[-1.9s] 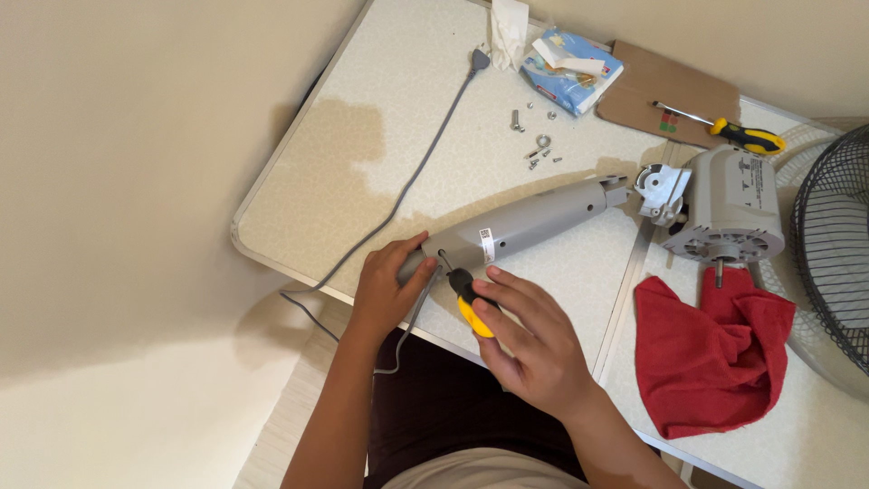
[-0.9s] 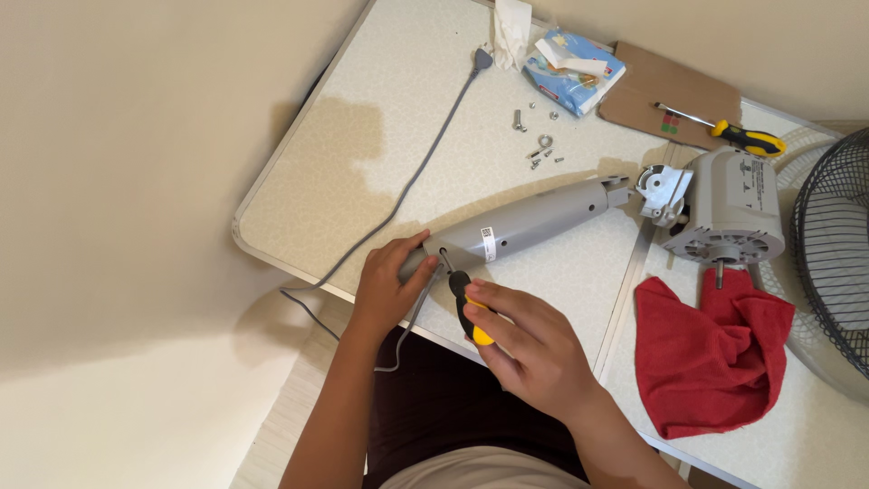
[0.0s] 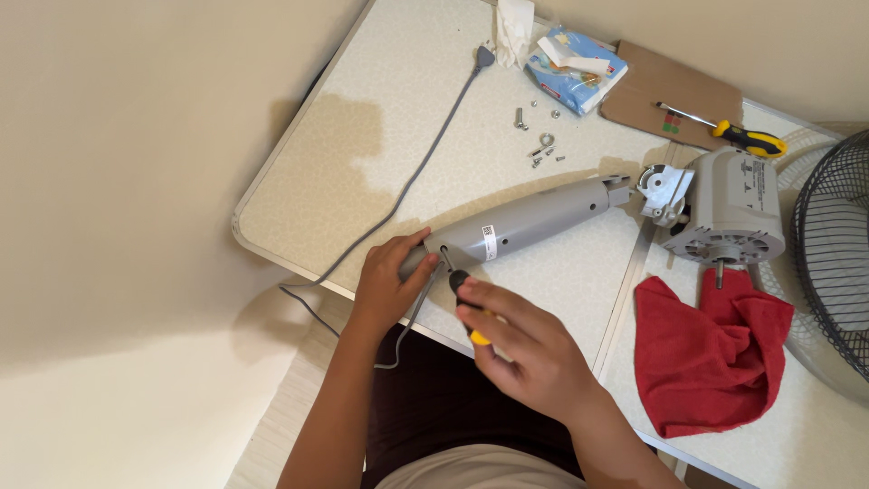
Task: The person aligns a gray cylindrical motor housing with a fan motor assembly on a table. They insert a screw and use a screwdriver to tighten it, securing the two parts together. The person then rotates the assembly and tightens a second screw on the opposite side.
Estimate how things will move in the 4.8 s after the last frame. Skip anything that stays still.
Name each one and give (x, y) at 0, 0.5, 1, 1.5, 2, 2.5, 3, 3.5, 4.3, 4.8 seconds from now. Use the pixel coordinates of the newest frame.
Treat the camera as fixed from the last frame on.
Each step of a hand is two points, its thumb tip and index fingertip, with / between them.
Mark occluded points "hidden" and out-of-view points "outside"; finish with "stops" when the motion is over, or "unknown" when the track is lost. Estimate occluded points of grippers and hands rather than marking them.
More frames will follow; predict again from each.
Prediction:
right hand: (472, 338)/(460, 311) (478, 339)/(459, 313) (478, 337)/(468, 306) (481, 341)/(470, 299) (465, 330)/(467, 300) (465, 336)/(464, 301) (478, 342)/(463, 311) (473, 339)/(467, 298) (463, 333)/(461, 297) (452, 333)/(425, 301)

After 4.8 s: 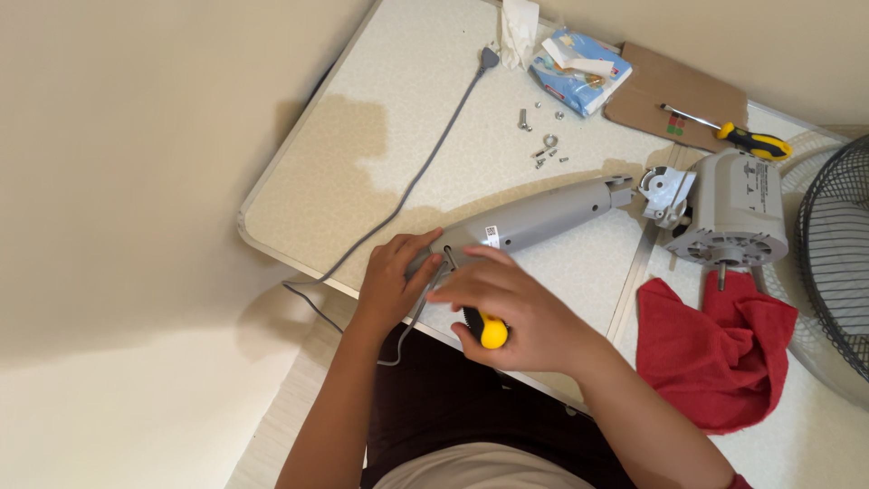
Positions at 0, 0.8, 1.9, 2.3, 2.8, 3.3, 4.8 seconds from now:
yellow and black screwdriver: (477, 306) (464, 301) (470, 295) (471, 301) (468, 296) (471, 298) (455, 284)
left hand: (440, 260)/(438, 232) (438, 259)/(437, 229) (437, 258)/(437, 231) (437, 260)/(436, 233) (438, 258)/(437, 232) (438, 258)/(435, 232) (502, 297)/(468, 267)
right hand: (456, 331)/(431, 299) (429, 318)/(434, 286) (452, 284)/(443, 286) (441, 330)/(425, 295) (433, 312)/(465, 322) (448, 294)/(463, 317) (459, 275)/(450, 215)

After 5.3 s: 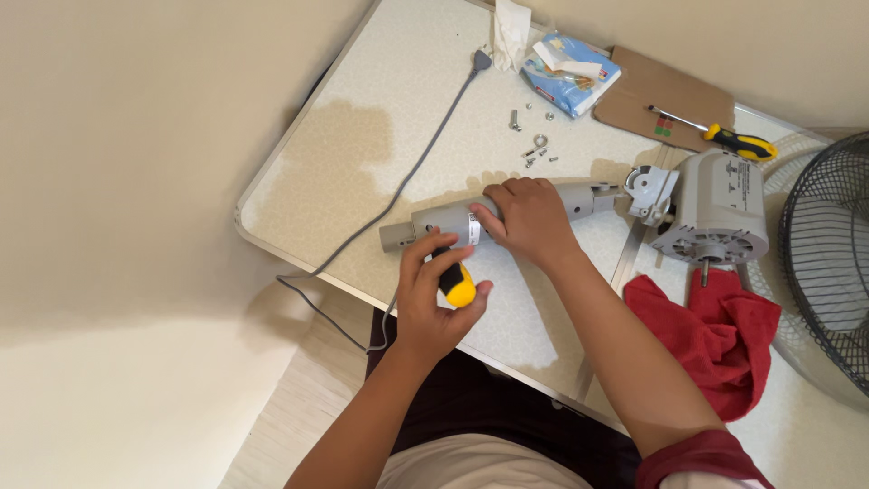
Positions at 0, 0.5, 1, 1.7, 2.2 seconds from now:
left hand: (490, 284)/(464, 253) (499, 267)/(459, 282) (484, 255)/(457, 281) (491, 265)/(464, 268) (470, 246)/(448, 273)

